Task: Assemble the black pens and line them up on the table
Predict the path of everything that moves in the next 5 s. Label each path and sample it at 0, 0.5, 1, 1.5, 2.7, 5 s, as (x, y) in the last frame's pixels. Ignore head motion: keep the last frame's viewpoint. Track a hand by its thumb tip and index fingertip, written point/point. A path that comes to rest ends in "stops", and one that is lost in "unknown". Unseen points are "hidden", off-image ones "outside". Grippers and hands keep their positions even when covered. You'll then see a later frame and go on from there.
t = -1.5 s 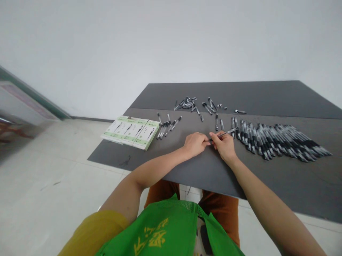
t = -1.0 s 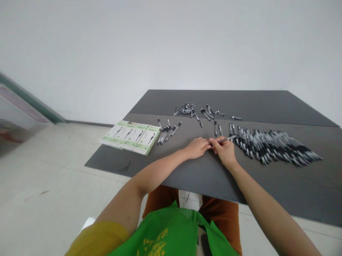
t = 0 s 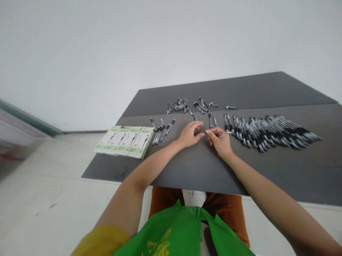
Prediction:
clear and black pen cap: (194, 118) (197, 121) (205, 138) (206, 140) (209, 141) hidden
left hand: (203, 132)/(204, 124) (197, 124)/(198, 122) (203, 140)/(203, 139) (203, 141)/(202, 140) (189, 122)/(194, 123) (197, 133)/(200, 132)
right hand: (206, 130)/(209, 134) (222, 122)/(211, 129) (216, 125)/(211, 135) (214, 126)/(210, 136) (210, 123)/(212, 130) (204, 107)/(209, 104)

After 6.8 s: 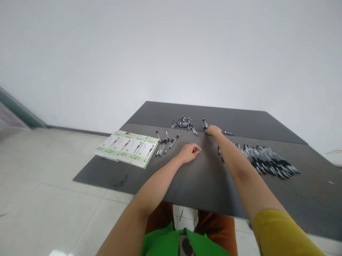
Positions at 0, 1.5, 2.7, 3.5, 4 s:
clear pen barrel with black grip: (208, 131) (208, 158) (200, 158) (246, 147) (246, 144)
thin pen refill: hidden (193, 142) (191, 141) (251, 142) (252, 138)
left hand: (198, 152)/(201, 151) (196, 141)/(195, 144) (195, 139)/(194, 142) (197, 152)/(199, 148) (204, 139)/(206, 141)
right hand: (206, 131)/(208, 133) (209, 158)/(209, 162) (200, 160)/(200, 155) (244, 149)/(239, 147) (241, 145)/(242, 141)

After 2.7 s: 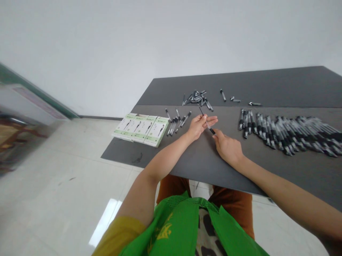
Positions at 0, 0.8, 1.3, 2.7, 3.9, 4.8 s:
clear pen barrel with black grip: (215, 135) (280, 117) (280, 114) (249, 121) (233, 136) (229, 136)
thin pen refill: (204, 117) (290, 110) (292, 105) hidden hidden hidden
left hand: (209, 114)/(207, 118) (212, 129)/(214, 125) (220, 114)/(223, 116) (219, 111)/(220, 111) (215, 135)/(217, 133) (216, 136)/(218, 134)
right hand: (214, 137)/(215, 132) (276, 120)/(269, 119) (272, 116)/(274, 111) (248, 123)/(241, 123) (232, 137)/(232, 139) (231, 136)/(232, 139)

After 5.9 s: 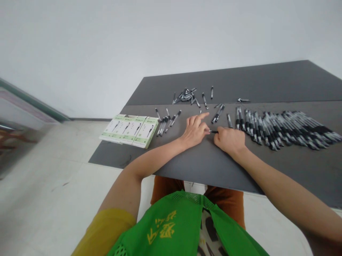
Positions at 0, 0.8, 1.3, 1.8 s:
clear pen barrel with black grip: (217, 132) (217, 131) (212, 139) (214, 137)
left hand: (211, 133)/(207, 130) (210, 130)/(209, 135) (210, 135)/(204, 142) (207, 135)/(205, 140)
right hand: (218, 133)/(220, 135) (217, 132)/(220, 135) (212, 139)/(215, 142) (213, 140)/(215, 142)

